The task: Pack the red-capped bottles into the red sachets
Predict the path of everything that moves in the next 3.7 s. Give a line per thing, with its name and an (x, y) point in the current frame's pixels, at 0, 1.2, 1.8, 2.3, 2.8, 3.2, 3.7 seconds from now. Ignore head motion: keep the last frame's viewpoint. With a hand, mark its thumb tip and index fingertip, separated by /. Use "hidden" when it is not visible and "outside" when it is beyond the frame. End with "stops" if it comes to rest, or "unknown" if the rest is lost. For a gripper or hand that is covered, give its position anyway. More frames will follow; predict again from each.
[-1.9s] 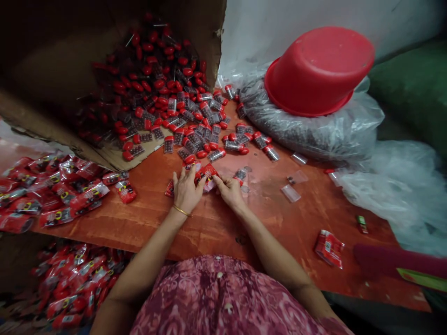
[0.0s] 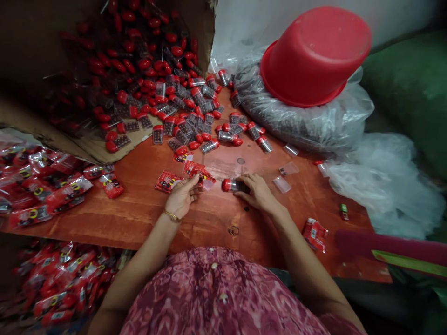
red sachet: (202, 177) (199, 170) (198, 165) (196, 171) (199, 168) (200, 170) (204, 168)
red-capped bottle: (234, 186) (217, 183) (216, 178) (215, 181) (216, 191) (215, 186) (215, 181)
left hand: (201, 174)/(199, 179) (211, 173)/(207, 177) (200, 168)/(204, 173) (200, 170)/(200, 173) (202, 170)/(201, 174) (211, 177)/(208, 180) (220, 177)/(216, 181)
right hand: (234, 191)/(234, 181) (217, 189)/(218, 177) (213, 187)/(219, 174) (215, 188)/(216, 177) (225, 186)/(219, 190) (225, 181)/(219, 186) (220, 179)/(215, 182)

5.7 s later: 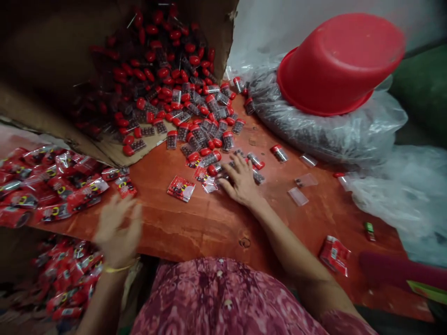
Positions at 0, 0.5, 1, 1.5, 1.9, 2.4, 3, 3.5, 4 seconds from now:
red sachet: (207, 179) (208, 180) (223, 180) (218, 180) (211, 185) (222, 187) (214, 189) (223, 192) (230, 199)
red-capped bottle: hidden hidden (256, 178) (256, 178) (256, 178) (256, 178) (256, 193) (254, 207) (243, 211)
red-capped bottle: (219, 168) (240, 169) stops
red-capped bottle: (257, 176) (275, 176) stops
red-capped bottle: (256, 161) (267, 155) stops
left hand: (158, 205)/(158, 194) (208, 180)/(209, 178) (216, 187)/(212, 183) (222, 186)/(218, 194) (215, 188)/(211, 196) (225, 194)/(223, 197) (217, 187)/(211, 194) (222, 186)/(217, 192) (228, 191)/(224, 198)
right hand: (221, 176)/(222, 163) (238, 182)/(236, 175) (232, 178)/(231, 191) (237, 177)/(231, 189) (225, 164)/(222, 163) (229, 194)/(227, 202) (244, 196)/(250, 188) (262, 206)/(252, 202) (251, 209)/(240, 208)

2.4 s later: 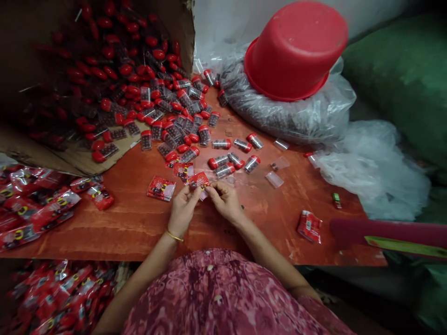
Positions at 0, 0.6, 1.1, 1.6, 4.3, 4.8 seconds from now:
red sachet: (199, 182) (191, 186) (200, 187) (206, 193) hidden hidden
red-capped bottle: (224, 171) (232, 184) (229, 197) (217, 202) hidden hidden
red-capped bottle: (218, 162) (218, 162) (218, 162) (218, 162) (218, 162) (221, 176)
left hand: (202, 188)/(203, 191) (193, 183)/(190, 191) (197, 181)/(195, 188) (201, 185)/(202, 192) (163, 197)/(160, 187) (186, 174)/(186, 172)
right hand: (206, 188)/(206, 196) (224, 188)/(229, 180) (239, 195)/(230, 193) (228, 199)/(219, 200) (238, 219)/(227, 209) (220, 182)/(220, 173)

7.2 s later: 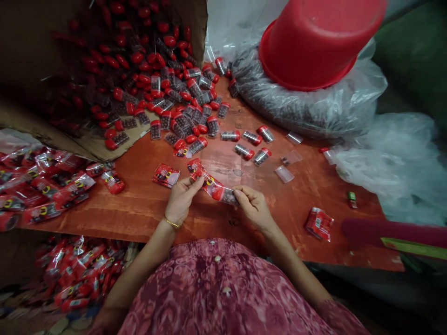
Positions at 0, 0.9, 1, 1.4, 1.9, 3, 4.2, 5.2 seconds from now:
red sachet: (211, 185) (203, 167) (202, 167) (202, 170) (81, 209) hidden hidden hidden
red-capped bottle: (224, 195) (214, 182) (214, 179) hidden hidden hidden hidden hidden
red sachet: (195, 167) (195, 167) (195, 167) (195, 167) (195, 167) (204, 167) (202, 172) (206, 173)
red-capped bottle: (262, 156) (262, 156) (262, 156) (262, 156) (262, 156) (262, 156) (239, 177) (226, 183)
left hand: (207, 177)/(205, 181) (217, 174)/(218, 175) (219, 175)/(220, 177) (217, 177)/(218, 183) (69, 205)/(100, 196) (202, 169)/(205, 166) (205, 171)/(200, 178) (222, 183)/(217, 179)
right hand: (234, 192)/(229, 199) (220, 183)/(214, 182) (222, 180)/(216, 182) (213, 183)/(218, 187) (271, 165)/(271, 158) (213, 171)/(208, 170) (237, 183)/(243, 174) (228, 183)/(225, 183)

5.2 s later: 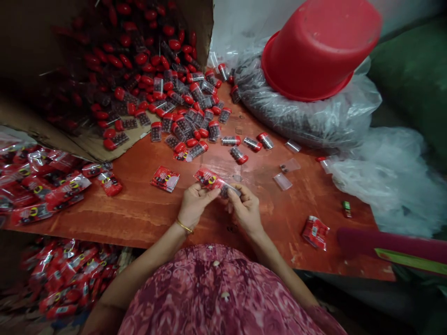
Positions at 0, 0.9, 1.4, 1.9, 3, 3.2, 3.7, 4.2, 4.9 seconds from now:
red sachet: (208, 180) (196, 180) (63, 218) stops
red sachet: (166, 179) (166, 179) (166, 179) (168, 178) (183, 183) (188, 182) (184, 183) (191, 180) (199, 187)
red-capped bottle: (239, 155) (239, 155) (222, 168) (212, 179) (218, 176) (221, 181) (222, 177) (231, 175) (217, 200)
left hand: (224, 190)/(218, 185) (209, 183)/(209, 185) (117, 189)/(131, 186) (167, 176)/(168, 173) (188, 180)/(184, 183) (192, 182)/(188, 185) (190, 181)/(187, 184) (194, 178)/(191, 183) (204, 185)/(204, 185)
right hand: (229, 190)/(225, 189) (205, 188)/(211, 195) (226, 174)/(223, 164) (216, 184)/(215, 176) (213, 179)/(213, 173) (229, 189)/(221, 187) (211, 185)/(218, 181) (235, 182)/(234, 174) (224, 200)/(218, 195)

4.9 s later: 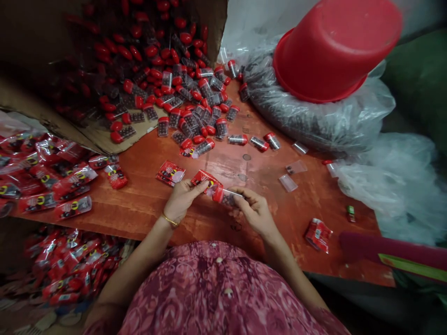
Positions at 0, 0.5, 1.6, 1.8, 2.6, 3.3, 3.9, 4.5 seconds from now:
red sachet: (207, 183) (208, 174) (200, 174) (176, 170) (100, 197) stops
red-capped bottle: (228, 197) (222, 188) hidden hidden hidden hidden hidden hidden
red sachet: (170, 173) (170, 173) (170, 173) (171, 173) (174, 174) (189, 172) (190, 179) (196, 181)
red-capped bottle: (237, 139) (237, 139) (237, 139) (237, 139) (221, 175) (226, 175) (220, 170) (229, 182)
red-capped bottle: (272, 140) (272, 140) (272, 140) (272, 140) (235, 162) stops
left hand: (212, 182)/(211, 182) (221, 184)/(214, 179) (217, 177)/(216, 180) (187, 171)/(190, 174) (177, 173)/(175, 170) (190, 180)/(187, 175) (193, 178)/(189, 183) (199, 178)/(195, 182)
right hand: (231, 197)/(225, 193) (229, 191)/(223, 185) (212, 182)/(216, 185) (239, 151)/(241, 149) (227, 175)/(229, 164) (197, 170)/(198, 182) (214, 175)/(216, 169) (229, 187)/(233, 178)

